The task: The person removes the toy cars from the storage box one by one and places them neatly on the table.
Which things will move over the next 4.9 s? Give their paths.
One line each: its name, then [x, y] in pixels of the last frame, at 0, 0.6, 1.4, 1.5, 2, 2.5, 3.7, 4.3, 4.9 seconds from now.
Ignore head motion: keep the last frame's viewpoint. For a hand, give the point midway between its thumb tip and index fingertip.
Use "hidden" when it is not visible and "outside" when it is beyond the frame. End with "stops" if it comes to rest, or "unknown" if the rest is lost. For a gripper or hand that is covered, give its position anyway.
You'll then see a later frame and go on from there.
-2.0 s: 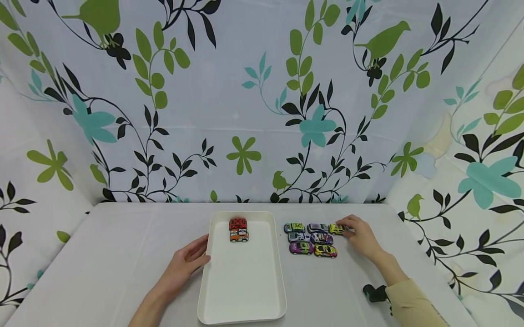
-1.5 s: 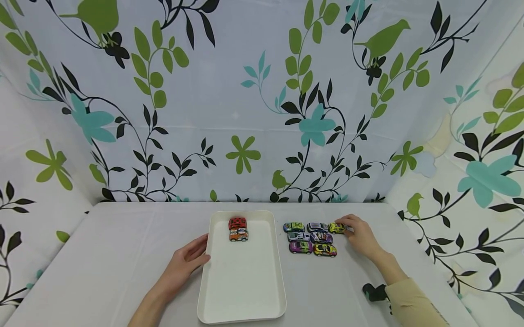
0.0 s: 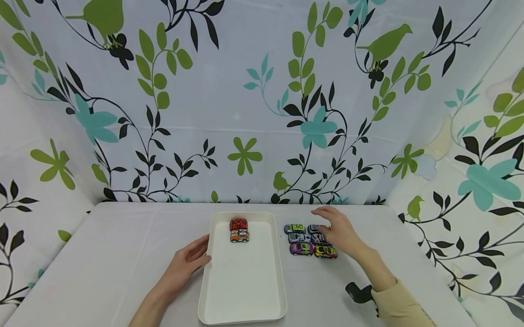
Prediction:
orange and white toy car: [239, 236] [239, 236] [239, 236] [239, 236] [239, 236] [241, 239] [262, 235] [279, 235] [297, 238]
right hand: [310, 220] [282, 217] [239, 223] [238, 226] [237, 234] [237, 237] [257, 234] [272, 234] [289, 236]

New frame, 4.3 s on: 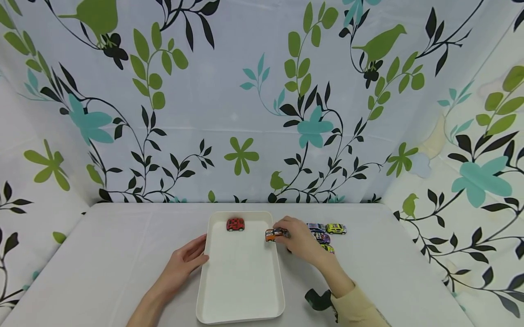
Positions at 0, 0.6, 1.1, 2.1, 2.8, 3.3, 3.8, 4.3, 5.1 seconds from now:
orange and white toy car: [276, 234] [294, 237] [307, 240] [337, 237] stops
right hand: [269, 233] [286, 235] [299, 237] [334, 236] [339, 237] [341, 235] [344, 233] [325, 220] [259, 208]

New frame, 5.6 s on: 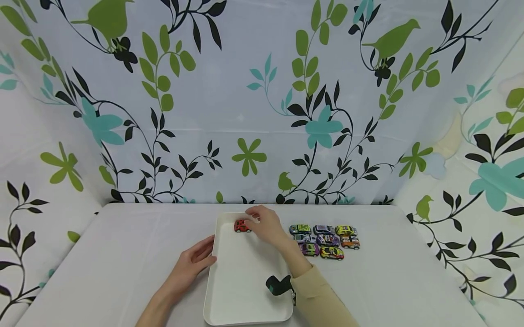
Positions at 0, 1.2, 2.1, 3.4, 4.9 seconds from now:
red toy car: [242, 225] [249, 229] [272, 228] [324, 241] [355, 249]
right hand: [242, 217] [244, 229] [267, 227] [319, 239] [353, 248]

